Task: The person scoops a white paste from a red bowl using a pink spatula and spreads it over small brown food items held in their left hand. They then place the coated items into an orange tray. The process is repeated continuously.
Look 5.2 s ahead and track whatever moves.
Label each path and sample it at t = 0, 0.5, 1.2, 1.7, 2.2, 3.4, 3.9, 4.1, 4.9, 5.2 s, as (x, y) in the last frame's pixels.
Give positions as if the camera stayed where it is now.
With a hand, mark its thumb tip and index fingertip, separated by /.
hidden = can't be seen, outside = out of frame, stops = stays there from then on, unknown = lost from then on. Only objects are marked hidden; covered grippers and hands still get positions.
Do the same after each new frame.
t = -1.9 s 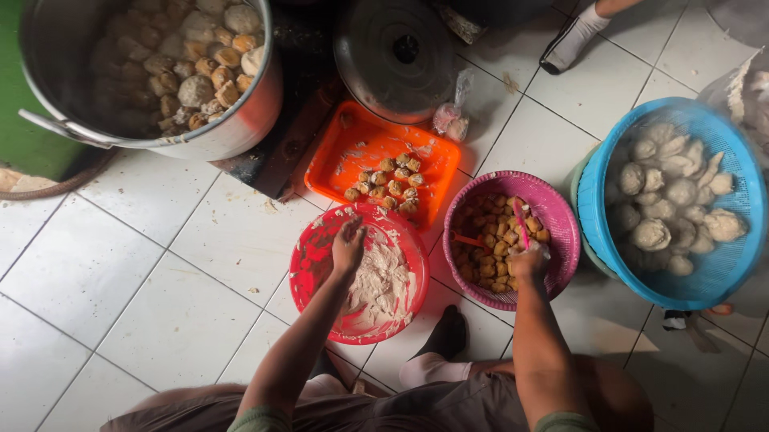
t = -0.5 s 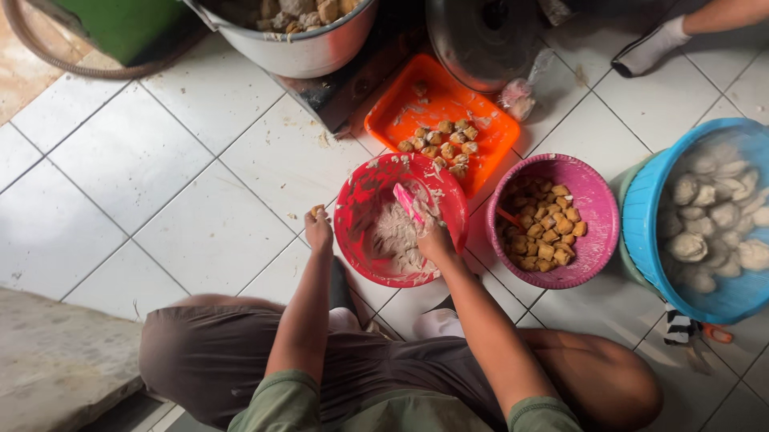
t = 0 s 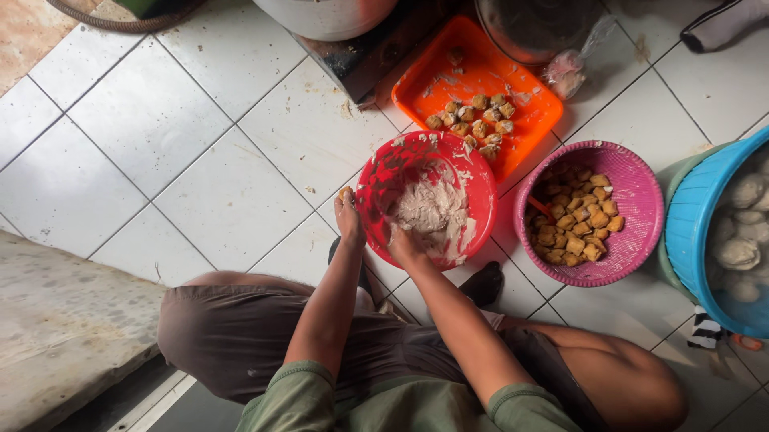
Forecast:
pink spatula: (392, 221) (394, 212) (484, 167) (477, 172) (496, 154) (483, 124) (479, 138) (490, 139) (445, 158) (535, 153)
brown fried tofu piece: (345, 193) (340, 180) (465, 184) (457, 195) (474, 177) (442, 131) (426, 114) (422, 108) (427, 110) (424, 134)
left hand: (344, 184)/(350, 181) (342, 174)/(340, 170) (458, 202)/(458, 180) (446, 197)/(444, 197) (456, 176)/(466, 179) (442, 137)/(448, 117) (443, 123)/(438, 108) (423, 123)/(424, 101) (434, 125)/(429, 105) (431, 135)/(430, 125)
right hand: (390, 226)/(386, 212) (402, 224)/(394, 224) (460, 194)/(463, 185) (458, 208)/(461, 193) (478, 178)/(475, 174) (500, 152)/(503, 146) (497, 165)/(505, 156) (506, 163)/(511, 155) (461, 181)/(452, 188) (540, 164)/(511, 166)

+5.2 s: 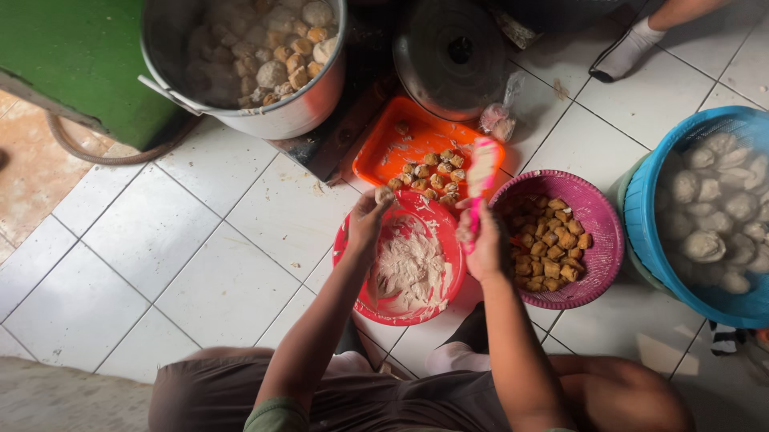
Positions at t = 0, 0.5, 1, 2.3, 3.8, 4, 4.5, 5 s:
pink spatula: (478, 192) (575, 221) (575, 234) (431, 218) (448, 188) (449, 190) (453, 194) (420, 198)
brown fried tofu piece: (383, 196) (414, 175) (397, 183) (397, 183) hidden hidden hidden hidden
brown fried tofu piece: hidden hidden hidden (377, 229) (424, 204) (417, 209) (416, 226) (404, 204)
left hand: (389, 196)/(387, 187) (424, 172)/(414, 169) (409, 200)/(405, 187) (380, 225)/(383, 223) (420, 209)/(421, 201) (412, 213)/(417, 207) (421, 225)/(427, 223) (407, 205)/(407, 194)
right hand: (484, 201)/(462, 208) (564, 224)/(556, 221) (546, 239)/(558, 245) (423, 236)/(436, 215) (427, 210)/(430, 215) (427, 217)/(433, 210) (434, 222)/(438, 216) (438, 223)/(421, 225)

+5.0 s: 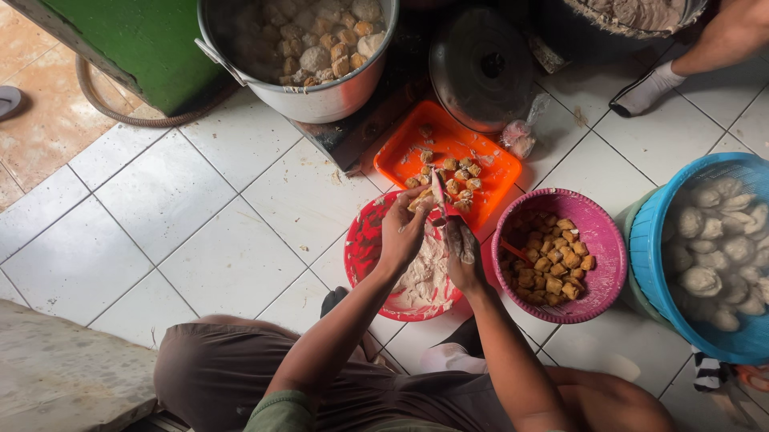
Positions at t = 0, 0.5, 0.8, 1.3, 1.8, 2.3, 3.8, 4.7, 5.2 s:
pink spatula: (439, 198) (452, 198) (457, 203) (441, 217) (433, 219) (423, 218) (543, 234) (522, 244) (568, 239)
brown fried tofu piece: (422, 202) (429, 203) (420, 197) (403, 189) (414, 189) (412, 174) (407, 164) stops
left hand: (427, 202)/(427, 192) (434, 222)/(428, 177) (435, 213)/(428, 186) (398, 194)/(399, 178) (421, 201)/(414, 186) (423, 190)/(408, 171) (343, 214)/(332, 204) (397, 232)/(395, 221) (428, 239)/(433, 230)
right hand: (453, 224)/(436, 225) (467, 221)/(465, 214) (467, 223)/(474, 217) (454, 231)/(457, 233) (448, 233)/(429, 240) (436, 228)/(418, 237) (514, 234)/(518, 234) (497, 261)/(505, 258) (529, 240)/(541, 239)

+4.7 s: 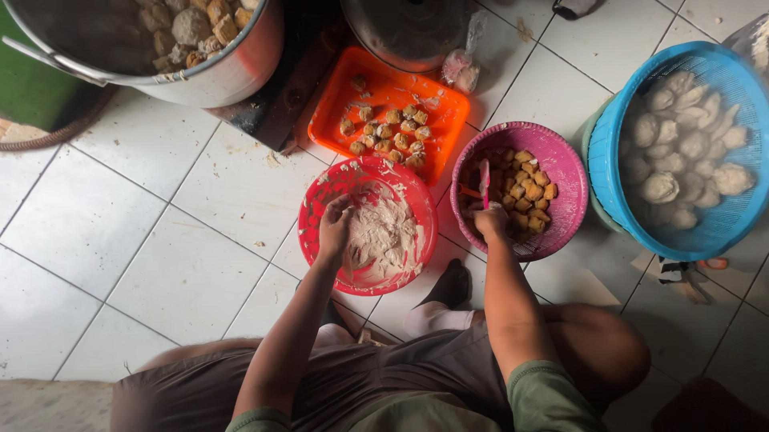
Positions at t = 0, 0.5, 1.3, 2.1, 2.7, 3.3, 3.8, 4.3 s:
pink spatula: (484, 185) (528, 172) (362, 227) (343, 251) (400, 163) (402, 169) (395, 149) (405, 149)
brown fried tofu piece: hidden (491, 192) (297, 234) (295, 233) (373, 196) (342, 170) (357, 167) (376, 174)
left hand: (353, 205)/(349, 192) (386, 206)/(390, 194) (289, 229)/(294, 223) (289, 222)/(290, 216) (377, 200)/(369, 188) (352, 156)/(357, 157) (352, 155)/(364, 143) (377, 186)/(373, 147)
right hand: (463, 208)/(470, 203) (489, 182)/(501, 178) (377, 239)/(368, 222) (344, 256)/(335, 252) (389, 191)/(390, 186) (412, 180)/(395, 192) (431, 167)/(425, 169) (425, 168)/(425, 165)

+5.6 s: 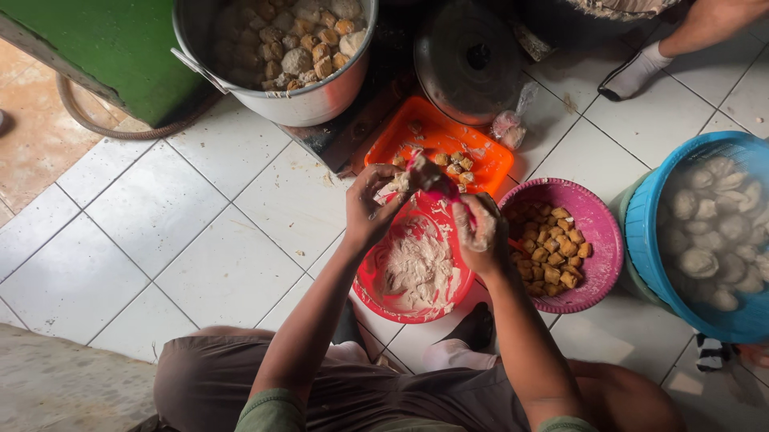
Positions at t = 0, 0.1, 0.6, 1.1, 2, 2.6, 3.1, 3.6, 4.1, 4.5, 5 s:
pink spatula: (437, 181) (430, 183) (436, 197) (415, 224) (592, 228) (544, 206) (404, 259) (400, 301) (396, 225) (429, 181) (431, 182)
brown fried tofu piece: (390, 188) (391, 186) (386, 179) (395, 168) stops
brown fried tofu piece: hidden hidden hidden hidden hidden (506, 215) (323, 253) (342, 277) (326, 230) (403, 209) (402, 209)
left hand: (409, 192)/(400, 175) (408, 188)/(399, 173) (396, 187)/(394, 169) (402, 182)/(392, 170) (392, 193)/(384, 173) (447, 218)/(450, 213) (324, 244)/(324, 241) (336, 267)/(338, 260) (327, 218)/(325, 217) (404, 205)/(408, 200) (405, 210)/(405, 202)
right hand: (457, 208)/(455, 206) (457, 207)/(447, 209) (457, 213)/(462, 208) (433, 230)/(414, 242) (563, 220)/(568, 233) (508, 211)/(510, 210) (417, 278)/(414, 251) (404, 312)/(397, 304) (407, 235)/(400, 245) (407, 207)/(414, 202) (412, 207)/(413, 202)

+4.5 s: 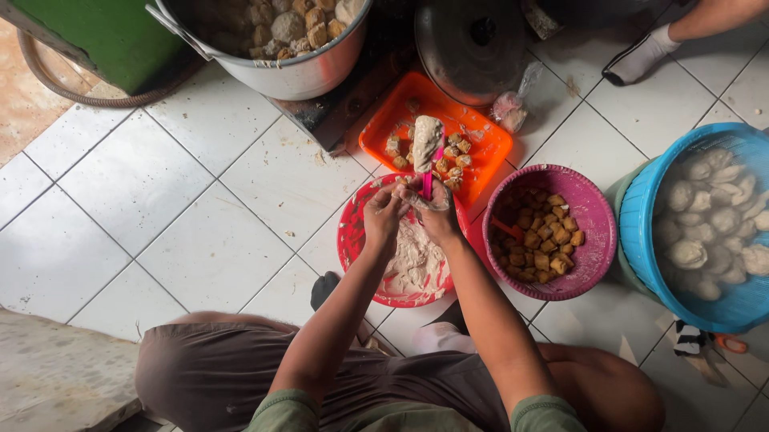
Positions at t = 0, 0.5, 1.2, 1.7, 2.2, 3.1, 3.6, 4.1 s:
pink spatula: (427, 163) (428, 165) (436, 169) (425, 170) (447, 166) (421, 172) (519, 175) (604, 210)
brown fried tofu piece: (398, 192) (398, 191) (403, 191) (403, 163) (424, 162) (387, 132) (382, 155) hidden
left hand: (399, 187)/(404, 182) (401, 193)/(401, 185) (402, 186)/(406, 187) (402, 166)/(404, 152) (407, 173)/(416, 146) (392, 141)/(391, 129) (396, 150)/(376, 139) (397, 152)/(388, 136)
right hand: (402, 189)/(410, 185) (408, 190)/(409, 185) (418, 196)/(423, 188) (441, 196)/(433, 198) (464, 181)/(462, 177) (445, 195)/(436, 203) (517, 188)/(508, 188) (576, 197)/(574, 211)

